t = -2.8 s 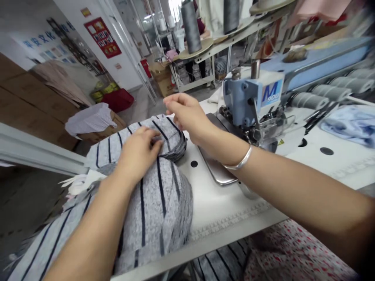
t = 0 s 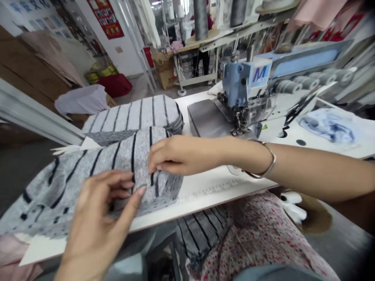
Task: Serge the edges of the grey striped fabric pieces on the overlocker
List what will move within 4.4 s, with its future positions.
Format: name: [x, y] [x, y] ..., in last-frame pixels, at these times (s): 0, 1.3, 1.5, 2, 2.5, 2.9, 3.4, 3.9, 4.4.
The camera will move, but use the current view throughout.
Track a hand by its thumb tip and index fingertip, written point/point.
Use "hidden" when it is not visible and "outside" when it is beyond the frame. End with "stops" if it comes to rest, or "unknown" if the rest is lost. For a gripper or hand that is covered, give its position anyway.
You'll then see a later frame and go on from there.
grey striped fabric piece: [111, 170] [204, 144] [225, 158] [210, 133] [214, 132] [226, 126] [239, 128] [255, 157] [252, 159]
left hand: [142, 189]/[139, 177] [185, 74]/[165, 70] [226, 121]/[219, 125] [233, 152]/[242, 125] [241, 138]/[236, 130] [247, 153]/[246, 140] [262, 157]/[251, 135] [244, 146]/[254, 133] [250, 143]/[258, 135]
right hand: [160, 154]/[150, 167] [224, 151]/[216, 139] [251, 168]/[245, 164] [247, 175]/[242, 169] [242, 167]/[228, 168] [245, 144]/[237, 157] [259, 144]/[250, 157] [267, 152]/[254, 156] [256, 177]/[249, 176]

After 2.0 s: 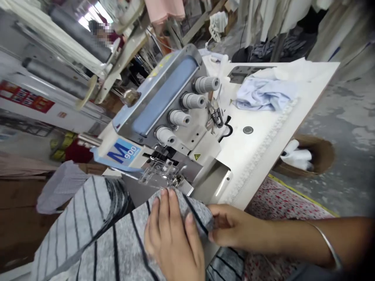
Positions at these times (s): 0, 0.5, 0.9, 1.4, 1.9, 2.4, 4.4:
grey striped fabric piece: [135, 242] [139, 237] [145, 225] [161, 215] [199, 234] [201, 229] [187, 214]
left hand: [187, 216]/[172, 190] [180, 205]/[175, 186] [177, 261]/[186, 205] [198, 249]/[186, 196] [186, 215]/[188, 192] [190, 207]/[191, 196] outside
right hand: [209, 248]/[203, 236] [197, 245]/[189, 246] [178, 231]/[186, 234] [190, 225]/[200, 225] [202, 231]/[202, 224] [215, 255]/[214, 242] outside

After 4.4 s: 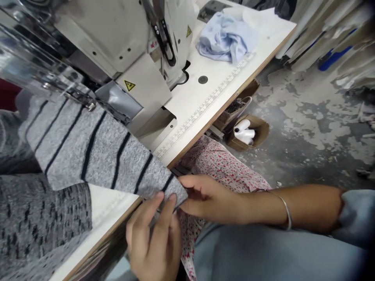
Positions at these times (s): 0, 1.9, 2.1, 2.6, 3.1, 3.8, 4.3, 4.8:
grey striped fabric piece: [97, 148] [99, 154] [64, 149] [32, 119] [101, 169] [198, 210] [177, 203] [184, 199]
right hand: [171, 212]/[181, 206] [131, 173]/[143, 188] [107, 146]/[123, 166] [122, 140]/[126, 152] [114, 140]/[119, 147] [175, 234]/[159, 245] [181, 168]/[181, 164] [187, 189]/[182, 184]

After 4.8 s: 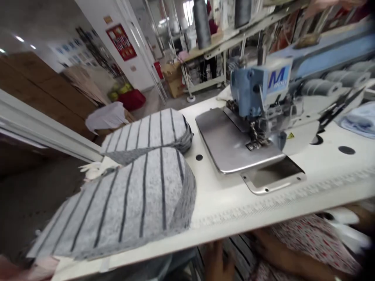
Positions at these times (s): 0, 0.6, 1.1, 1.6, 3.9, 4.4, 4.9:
grey striped fabric piece: [237, 254] [224, 255] stops
grey striped fabric piece: [146, 131] [146, 131] [139, 130] [191, 194] [159, 188] [120, 194] [129, 195]
left hand: [232, 249]/[227, 242] [127, 159]/[134, 163] [167, 119]/[164, 122] [233, 226]/[244, 219] [159, 203]/[147, 192] unknown
right hand: [251, 245]/[240, 232] [261, 181]/[249, 187] [260, 185]/[250, 193] [282, 260]/[230, 208] [160, 153]/[164, 164] [158, 167]/[156, 169] [157, 183]/[153, 175]

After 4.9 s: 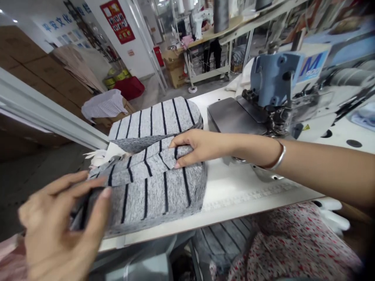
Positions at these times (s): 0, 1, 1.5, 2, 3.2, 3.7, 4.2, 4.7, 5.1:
grey striped fabric piece: [146, 180] [135, 194] [127, 184] [274, 161] [259, 135] [264, 132] [287, 129] [292, 151] [293, 142]
left hand: [127, 195]/[126, 182] [176, 206]/[181, 200] [165, 190]/[165, 192] [255, 86]/[239, 89] [283, 144]/[273, 130] [309, 174]/[287, 144] [299, 155]/[291, 138] [273, 146]/[277, 133] [299, 191]/[321, 161]
right hand: [176, 168]/[171, 161] [191, 192]/[188, 198] [172, 179]/[164, 179] [306, 172]/[278, 155] unknown

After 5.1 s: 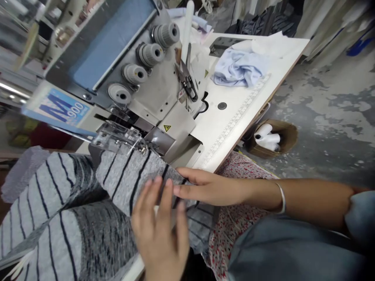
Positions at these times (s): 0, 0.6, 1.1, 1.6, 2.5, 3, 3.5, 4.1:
grey striped fabric piece: [138, 180] [147, 186] [156, 190] [155, 185] [157, 200] [140, 188] [106, 170] [105, 178]
left hand: [179, 205]/[168, 181] [200, 240]/[203, 232] [218, 242]/[209, 226] [206, 248]/[221, 243] unknown
right hand: [169, 195]/[172, 193] [214, 201]/[204, 238] [209, 243]/[215, 240] [225, 255]/[226, 249] [225, 266]/[225, 262] [185, 208]/[192, 213] [154, 169]/[158, 183] [167, 181]/[170, 188]

